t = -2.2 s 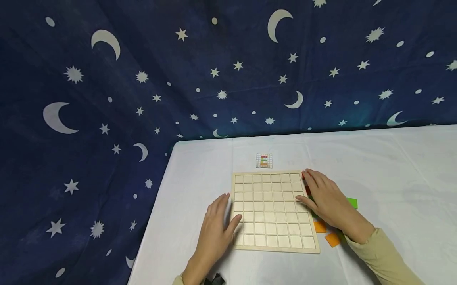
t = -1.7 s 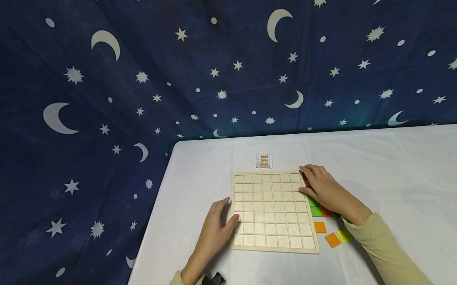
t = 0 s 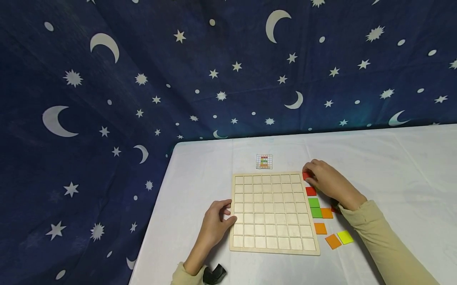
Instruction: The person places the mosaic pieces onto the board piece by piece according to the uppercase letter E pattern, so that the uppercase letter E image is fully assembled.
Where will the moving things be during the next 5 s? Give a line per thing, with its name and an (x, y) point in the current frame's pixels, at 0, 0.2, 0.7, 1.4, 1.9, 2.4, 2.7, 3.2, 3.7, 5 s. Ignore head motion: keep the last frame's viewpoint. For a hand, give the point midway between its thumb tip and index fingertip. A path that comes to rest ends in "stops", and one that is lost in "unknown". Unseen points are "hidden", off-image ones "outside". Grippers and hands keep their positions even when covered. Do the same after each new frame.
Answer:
red square tile: (306, 176) (307, 176) (305, 176) (285, 183) (277, 186) stops
right hand: (307, 178) (309, 179) (307, 179) (286, 185) (278, 187) (277, 189) (282, 187) (300, 185) (310, 189) (311, 193)

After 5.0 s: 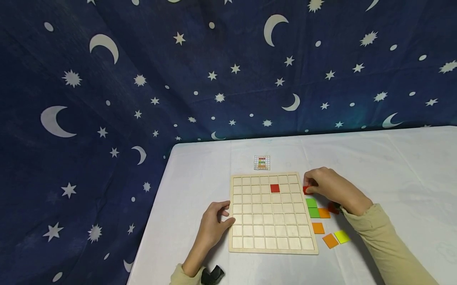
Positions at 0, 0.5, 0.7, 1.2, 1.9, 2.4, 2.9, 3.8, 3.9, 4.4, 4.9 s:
red square tile: (306, 190) (289, 186) (282, 186) (270, 187) (266, 189) stops
right hand: (309, 193) (291, 189) (285, 188) (273, 188) (267, 190) (266, 190) (274, 189) (304, 194) (308, 195) (326, 204) (336, 214)

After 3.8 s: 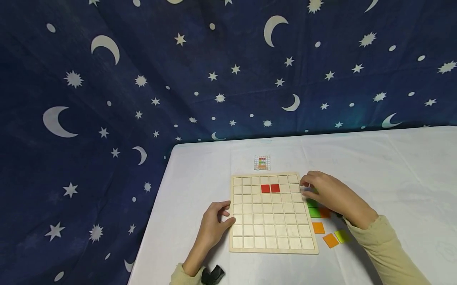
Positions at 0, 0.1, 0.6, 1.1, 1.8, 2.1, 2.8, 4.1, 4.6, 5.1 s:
red square tile: hidden hidden hidden (334, 207) (331, 205) (319, 197) (285, 190) (257, 188) stops
right hand: (304, 193) (308, 195) (326, 203) (336, 213) (334, 209) (323, 200) (288, 193) (258, 188) stops

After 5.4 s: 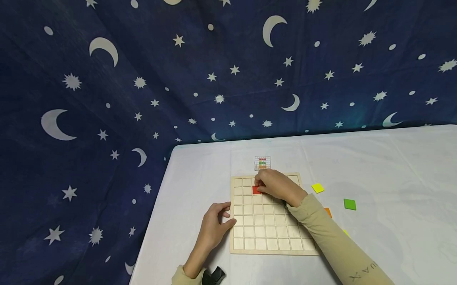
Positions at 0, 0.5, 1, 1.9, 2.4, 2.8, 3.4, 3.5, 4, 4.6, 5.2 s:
yellow square tile: (318, 188) (318, 188) (318, 188) (318, 188) (318, 188) (317, 188) (320, 188) (319, 188) (309, 188) (286, 191) (266, 195)
right hand: (260, 191) (256, 192) (262, 192) (299, 188) (315, 189) (320, 191) (321, 191) (321, 190) (313, 189) (290, 192) (268, 196)

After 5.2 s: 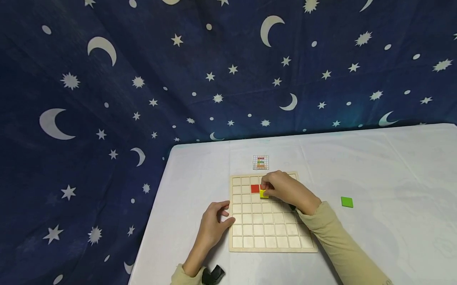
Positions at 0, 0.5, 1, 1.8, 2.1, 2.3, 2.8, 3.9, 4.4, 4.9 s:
yellow square tile: (264, 194) (257, 196) stops
green square tile: (311, 202) (311, 202) (311, 202) (311, 202) (311, 202) (311, 202) (311, 202) (311, 202) (301, 198) (278, 197)
right hand: (266, 195) (260, 197) (259, 198) (269, 194) (281, 192) (289, 191) (303, 197) (313, 204) (303, 199) (280, 199)

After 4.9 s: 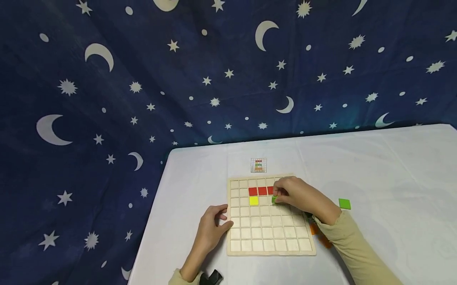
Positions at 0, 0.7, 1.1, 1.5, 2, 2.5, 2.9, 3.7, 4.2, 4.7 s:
green square tile: (275, 199) (257, 207) (255, 208) stops
right hand: (278, 202) (260, 209) (258, 210) (257, 211) (260, 210) (280, 207) (293, 209) (310, 217) (313, 219) (313, 217)

